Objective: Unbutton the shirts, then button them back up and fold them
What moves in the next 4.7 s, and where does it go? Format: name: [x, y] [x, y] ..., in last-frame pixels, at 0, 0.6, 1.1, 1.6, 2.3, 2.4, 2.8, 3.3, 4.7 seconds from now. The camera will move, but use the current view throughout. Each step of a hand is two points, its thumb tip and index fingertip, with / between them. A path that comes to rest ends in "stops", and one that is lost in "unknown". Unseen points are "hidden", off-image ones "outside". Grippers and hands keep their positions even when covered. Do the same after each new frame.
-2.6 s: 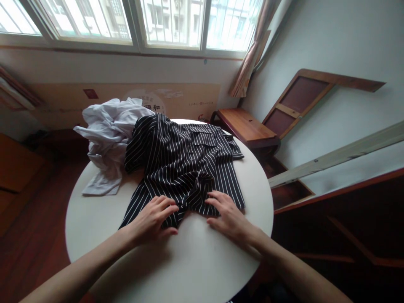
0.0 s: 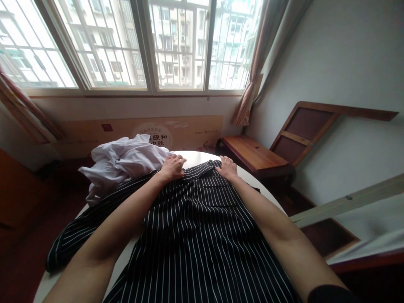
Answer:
black pinstriped shirt: [199, 226] [196, 219] [190, 220] [189, 234] [193, 247] [199, 250] [205, 230] [208, 239] [197, 232]
left hand: [182, 174]/[184, 165] [173, 149]/[173, 147] [164, 164]/[160, 162] unknown
right hand: [216, 168]/[218, 158] [213, 155]/[212, 156] [199, 167]/[202, 156] [194, 176]/[198, 172] [106, 261]/[130, 207] [117, 242]/[136, 205] [170, 216]/[169, 219] [161, 249]/[174, 214] [187, 271]/[186, 240]

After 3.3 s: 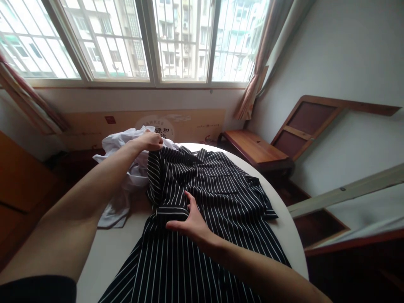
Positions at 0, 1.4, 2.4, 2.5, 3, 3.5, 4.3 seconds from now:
black pinstriped shirt: [211, 217] [203, 210] [210, 221] [210, 225] [208, 228] [207, 221] [205, 218]
right hand: [172, 222]/[181, 197] [195, 239]/[194, 216] outside/[177, 252] outside/[160, 286] outside outside [245, 183]/[236, 183]

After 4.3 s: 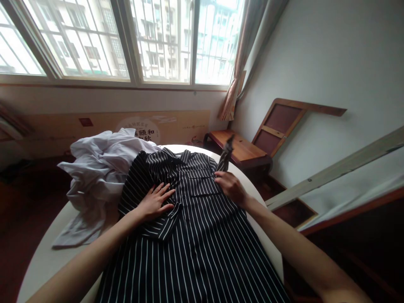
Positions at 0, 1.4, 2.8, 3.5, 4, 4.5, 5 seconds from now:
black pinstriped shirt: [188, 221] [187, 223] [184, 220] [204, 220] [198, 227] [194, 216] [190, 204]
left hand: [172, 206]/[174, 192] [190, 219]/[189, 198] [142, 151]/[141, 146] [186, 162]/[184, 159] [177, 285]/[187, 236] unknown
right hand: [225, 181]/[218, 183] [187, 179]/[191, 169] unknown

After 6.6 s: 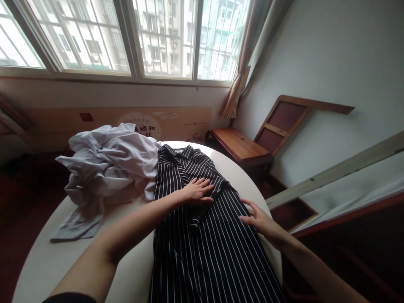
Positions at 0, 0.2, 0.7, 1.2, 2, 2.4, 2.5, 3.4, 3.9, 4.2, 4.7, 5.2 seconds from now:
black pinstriped shirt: [202, 223] [202, 225] [196, 225] [181, 217] [185, 200] [182, 200] [183, 201] [178, 225] [179, 228] [183, 222] [188, 213] [184, 216]
left hand: [213, 199]/[214, 185] [222, 184]/[218, 173] [223, 173]/[218, 174] [182, 188]/[185, 178] [187, 147]/[185, 150] [194, 156]/[192, 152] [193, 158]/[189, 152] outside outside unknown
right hand: [240, 216]/[239, 200] [247, 250]/[239, 212] [260, 295]/[233, 248] outside [188, 159]/[189, 156] [186, 163]/[185, 155] [191, 159]/[188, 154] [212, 278]/[191, 236] outside unknown

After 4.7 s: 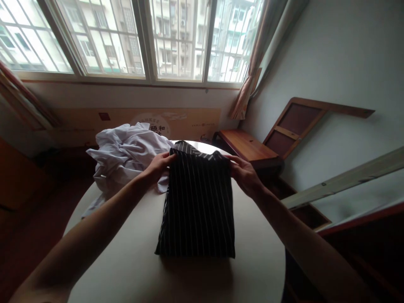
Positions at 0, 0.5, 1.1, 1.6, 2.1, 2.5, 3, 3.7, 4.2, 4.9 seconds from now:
black pinstriped shirt: [198, 202] [193, 205] [193, 205] [191, 200] [193, 206] [190, 198] [213, 167] [221, 158] [220, 163] [220, 163]
white shirt: [146, 151] [146, 151] [146, 151] [146, 151] [146, 151] [146, 151] [146, 151] [155, 154] [157, 162] [176, 212]
left hand: [175, 157]/[176, 160] [181, 185]/[174, 190] [172, 184]/[169, 177] [189, 200]/[185, 184] [188, 183]/[183, 171] [182, 249]/[188, 212] [221, 201]/[215, 180] [183, 160]/[179, 147] [158, 146]/[159, 146] [159, 199]/[150, 186]
right hand: [227, 166]/[221, 160] [207, 174]/[208, 175] [213, 171]/[214, 167] [184, 210]/[192, 188] [196, 177]/[201, 167] [194, 244]/[195, 207] [224, 196]/[221, 179] [215, 174]/[219, 166] [217, 174]/[220, 168] [205, 206]/[202, 200]

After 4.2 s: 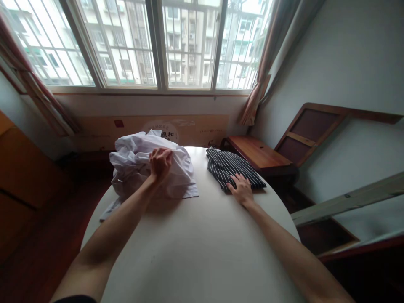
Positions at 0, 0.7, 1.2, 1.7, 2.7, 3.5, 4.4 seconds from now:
white shirt: [170, 168] [184, 229] [200, 273] [192, 274] [189, 270] [200, 176] hidden
left hand: [172, 153]/[173, 154] [173, 206]/[165, 192] [151, 206]/[156, 212] [129, 190]/[124, 194] [150, 269]/[153, 267] [179, 160]/[176, 151] [134, 197]/[134, 203]
right hand: [229, 181]/[231, 176] [218, 215]/[215, 209] [218, 202]/[215, 188] [203, 218]/[201, 219] [237, 266]/[229, 261] [226, 164]/[226, 159] [302, 185]/[300, 182]

